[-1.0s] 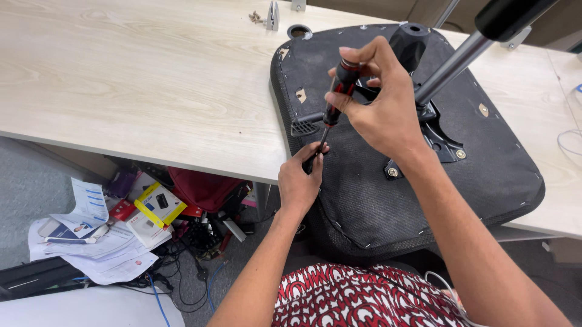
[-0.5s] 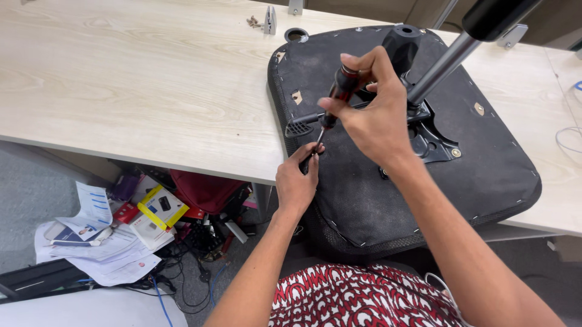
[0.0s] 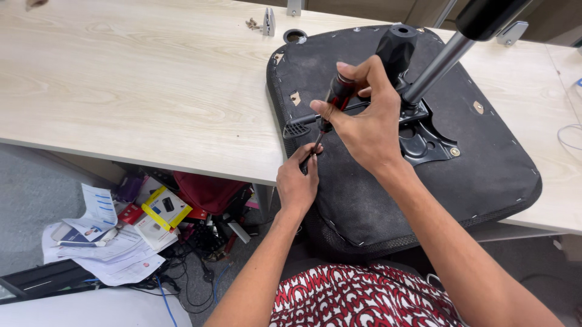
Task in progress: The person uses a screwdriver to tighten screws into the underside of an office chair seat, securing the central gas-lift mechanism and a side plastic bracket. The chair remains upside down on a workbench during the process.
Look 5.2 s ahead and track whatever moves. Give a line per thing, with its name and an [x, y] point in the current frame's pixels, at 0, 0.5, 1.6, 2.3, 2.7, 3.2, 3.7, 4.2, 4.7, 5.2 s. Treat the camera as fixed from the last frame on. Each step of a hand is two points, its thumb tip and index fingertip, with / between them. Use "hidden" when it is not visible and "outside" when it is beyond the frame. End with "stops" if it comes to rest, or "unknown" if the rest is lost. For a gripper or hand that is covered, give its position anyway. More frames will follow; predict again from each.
right hand: [309, 106]/[340, 77] [301, 104]/[333, 84] [314, 106]/[337, 72] [319, 101]/[349, 71] [315, 94]/[345, 72] [312, 106]/[336, 74] [314, 113]/[333, 75] [318, 103]/[343, 76] [308, 100]/[338, 77] [312, 98]/[342, 72]

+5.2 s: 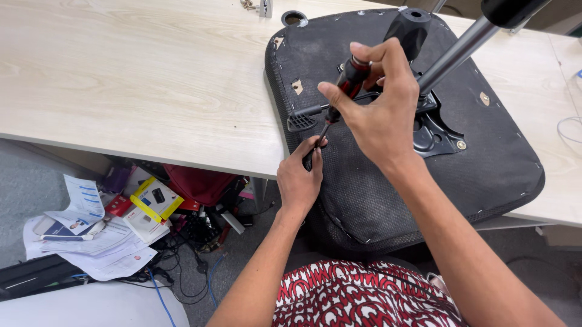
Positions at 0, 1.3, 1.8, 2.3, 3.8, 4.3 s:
right hand: [323, 88]/[357, 61] [323, 91]/[362, 66] [323, 95]/[351, 61] [329, 105]/[349, 60] [327, 93]/[358, 71] [327, 90]/[362, 68]

